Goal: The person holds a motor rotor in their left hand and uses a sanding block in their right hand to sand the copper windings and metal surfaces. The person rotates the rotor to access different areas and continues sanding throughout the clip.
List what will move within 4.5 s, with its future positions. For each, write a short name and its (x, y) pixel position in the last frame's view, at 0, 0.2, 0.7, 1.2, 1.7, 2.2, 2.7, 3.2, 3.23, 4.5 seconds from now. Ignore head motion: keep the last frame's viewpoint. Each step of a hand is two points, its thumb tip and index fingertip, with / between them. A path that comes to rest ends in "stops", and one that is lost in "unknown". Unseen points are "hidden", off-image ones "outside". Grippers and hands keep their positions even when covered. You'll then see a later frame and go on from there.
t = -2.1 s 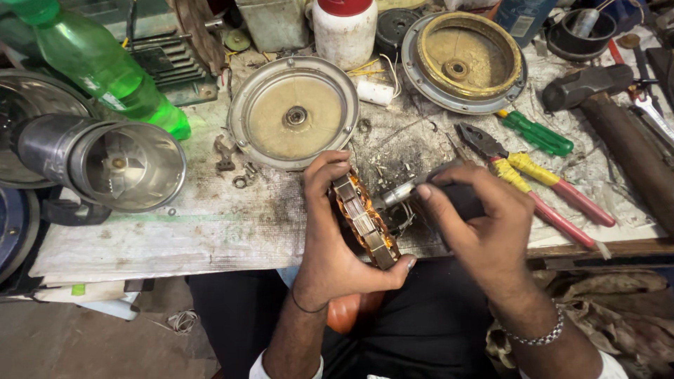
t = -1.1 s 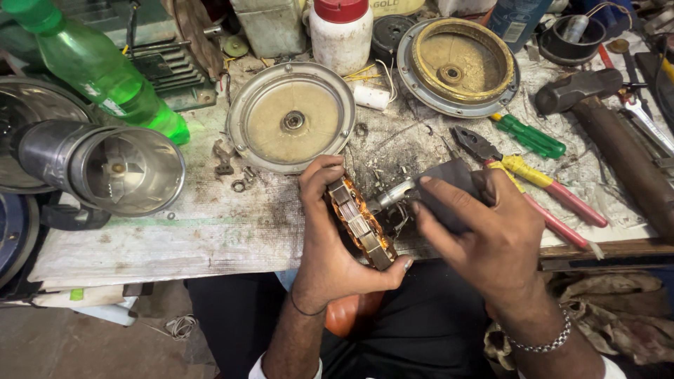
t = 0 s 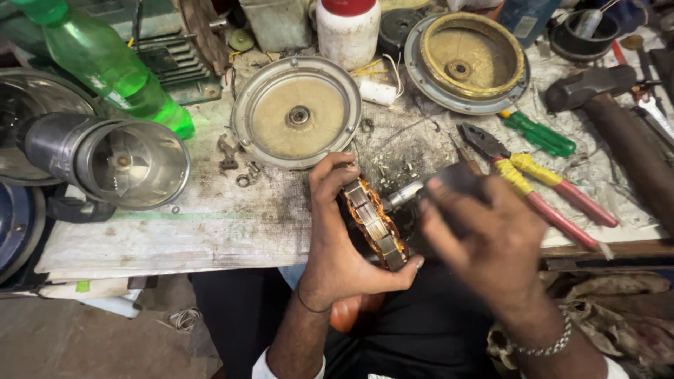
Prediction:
dark grey sanding block: (454, 197) (443, 203) (436, 206) (448, 200) (446, 197) (430, 207) (432, 203) (429, 200) (435, 198) (450, 195)
left hand: (414, 257)/(353, 169) (414, 257)/(353, 168) (415, 257)/(352, 167) (411, 255)/(351, 175) (411, 254)/(361, 179) (411, 254)/(362, 179) (412, 255)/(366, 165) (413, 254)/(369, 177) (413, 255)/(370, 177) (417, 262)/(383, 197)
right hand: (428, 200)/(437, 178) (421, 211)/(430, 183) (413, 219)/(419, 189) (416, 215)/(420, 184) (413, 217)/(416, 185) (410, 221)/(412, 191) (412, 220)/(415, 188) (412, 215)/(413, 185) (411, 215)/(413, 185) (420, 218)/(421, 182)

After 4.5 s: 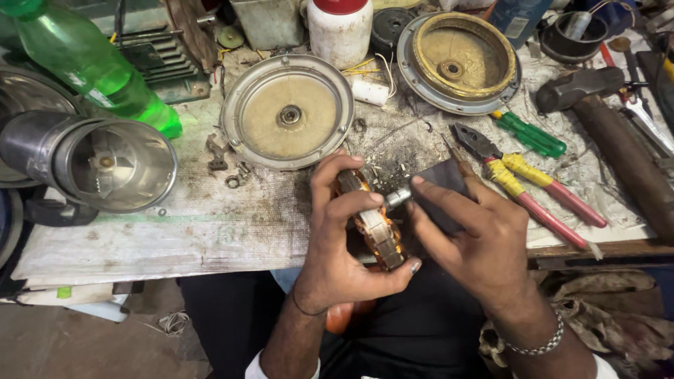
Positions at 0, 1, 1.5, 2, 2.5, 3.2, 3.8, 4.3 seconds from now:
copper-wound motor rotor with shaft: (373, 220) (378, 224) (386, 227) (385, 224) (386, 223) (386, 223) (383, 215) (374, 214)
dark grey sanding block: (442, 196) (436, 209) (439, 210) (439, 209) (440, 208) (475, 191) (448, 201) (444, 198)
left hand: (411, 263)/(376, 198) (412, 258)/(391, 212) (416, 257)/(403, 215) (416, 258)/(402, 214) (417, 258)/(405, 214) (423, 261)/(402, 212) (418, 261)/(355, 156) (412, 255)/(354, 161)
right hand: (413, 219)/(414, 182) (410, 229)/(409, 193) (412, 227)/(414, 190) (412, 226)/(413, 189) (417, 226)/(416, 191) (447, 208)/(452, 173) (425, 223)/(424, 185) (416, 219)/(418, 184)

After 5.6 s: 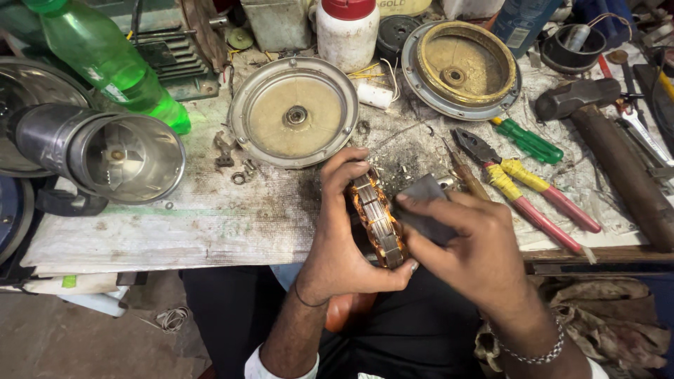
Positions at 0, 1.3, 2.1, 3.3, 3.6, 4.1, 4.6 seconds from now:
dark grey sanding block: (427, 211) (435, 211) (462, 195) (437, 206) (444, 202) (422, 207) (434, 199)
left hand: (410, 259)/(363, 166) (410, 260)/(360, 167) (415, 262)/(361, 164) (409, 255)/(360, 162) (408, 256)/(357, 163) (400, 254)/(347, 159) (402, 254)/(354, 156)
right hand: (411, 229)/(411, 194) (420, 229)/(425, 194) (423, 214)/(430, 180) (416, 225)/(420, 191) (419, 219)/(427, 185) (404, 224)/(412, 187) (407, 218)/(414, 184)

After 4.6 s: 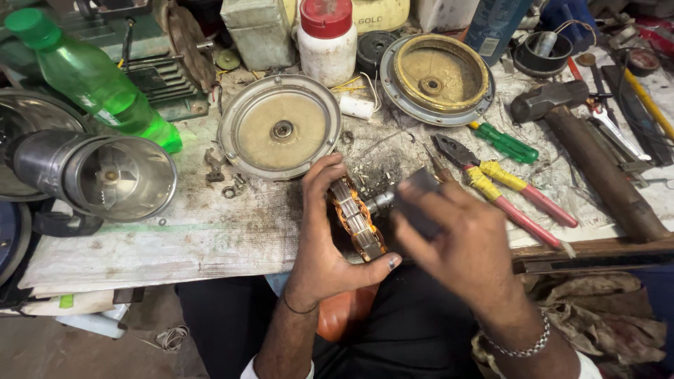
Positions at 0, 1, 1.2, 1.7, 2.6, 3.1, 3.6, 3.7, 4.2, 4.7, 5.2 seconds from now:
dark grey sanding block: (420, 203) (427, 202) (414, 212) (412, 213) (506, 196) (500, 191) (496, 192) (493, 191) (486, 191) (483, 193) (475, 193)
left hand: (393, 258)/(340, 165) (397, 260)/(342, 168) (399, 261)/(342, 172) (399, 261)/(345, 165) (400, 257)/(331, 159) (402, 261)/(325, 160) stops
right hand: (396, 222)/(401, 189) (403, 222)/(409, 188) (399, 228)/(401, 191) (401, 229)/(404, 192) (512, 185)/(479, 139) (539, 152)/(453, 146) (534, 151)/(447, 148) (533, 150)/(445, 148) (529, 146)/(449, 152) (528, 147)/(454, 160) (523, 151)/(445, 165)

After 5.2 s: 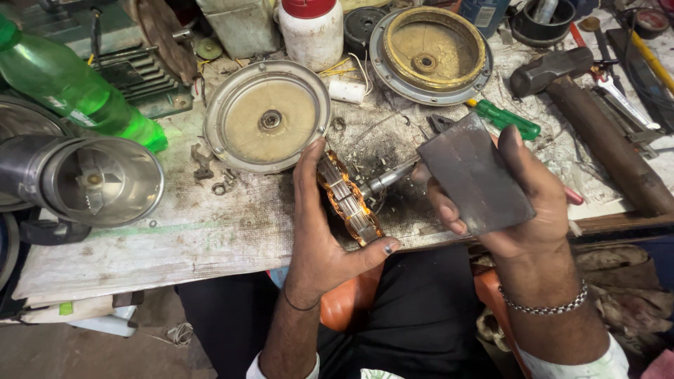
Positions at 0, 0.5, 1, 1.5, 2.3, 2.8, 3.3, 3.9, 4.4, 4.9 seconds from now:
copper-wound motor rotor with shaft: (351, 199) (352, 196) (353, 197) (355, 198) (357, 196) (361, 196) (360, 197) (369, 198) (363, 197) (358, 190)
dark grey sanding block: (475, 175) (438, 165) (419, 170) (419, 174) (412, 194) (444, 173) (420, 191) (423, 189) (453, 171) (465, 173)
left hand: (396, 244)/(314, 148) (396, 240)/(314, 147) (398, 241)/(316, 147) (400, 243)/(320, 145) (404, 242)/(322, 148) (407, 244)/(322, 146) (406, 243)/(323, 140) (405, 248)/(337, 142) (401, 243)/(325, 146) (408, 241)/(323, 148)
right hand: (524, 127)/(443, 147) (439, 188)/(442, 163) (404, 184)/(411, 167) (395, 193)/(401, 160) (400, 215)/(402, 175) (412, 199)/(424, 161) (412, 215)/(410, 172) (417, 213)/(416, 172) (423, 200)/(435, 159) (439, 196)/(450, 156)

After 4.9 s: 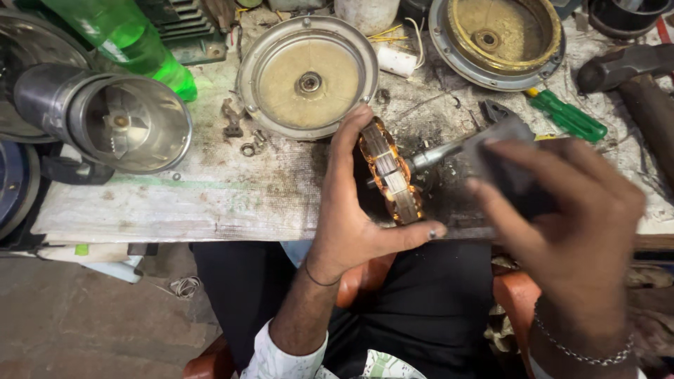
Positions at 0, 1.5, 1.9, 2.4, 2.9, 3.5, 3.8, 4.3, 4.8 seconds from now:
copper-wound motor rotor with shaft: (391, 172) (389, 178) (400, 183) stops
dark grey sanding block: (511, 168) (522, 126) (473, 195) (415, 246) (439, 216) (422, 239) (410, 249) (443, 222) (413, 264)
left hand: (435, 232)/(360, 121) (407, 206)/(375, 155) (421, 212)/(392, 167) (416, 213)/(406, 170) (417, 202)/(401, 168) (413, 211)/(398, 179) (418, 227)/(402, 170) (419, 215)/(405, 172) (417, 221)/(406, 175)
right hand: (476, 190)/(497, 148) (527, 154)/(507, 147) (463, 199)/(488, 171) (400, 235)/(412, 199) (410, 220)/(436, 186) (403, 233)/(426, 194) (397, 255)/(421, 213) (414, 221)/(437, 181) (393, 252)/(416, 207)

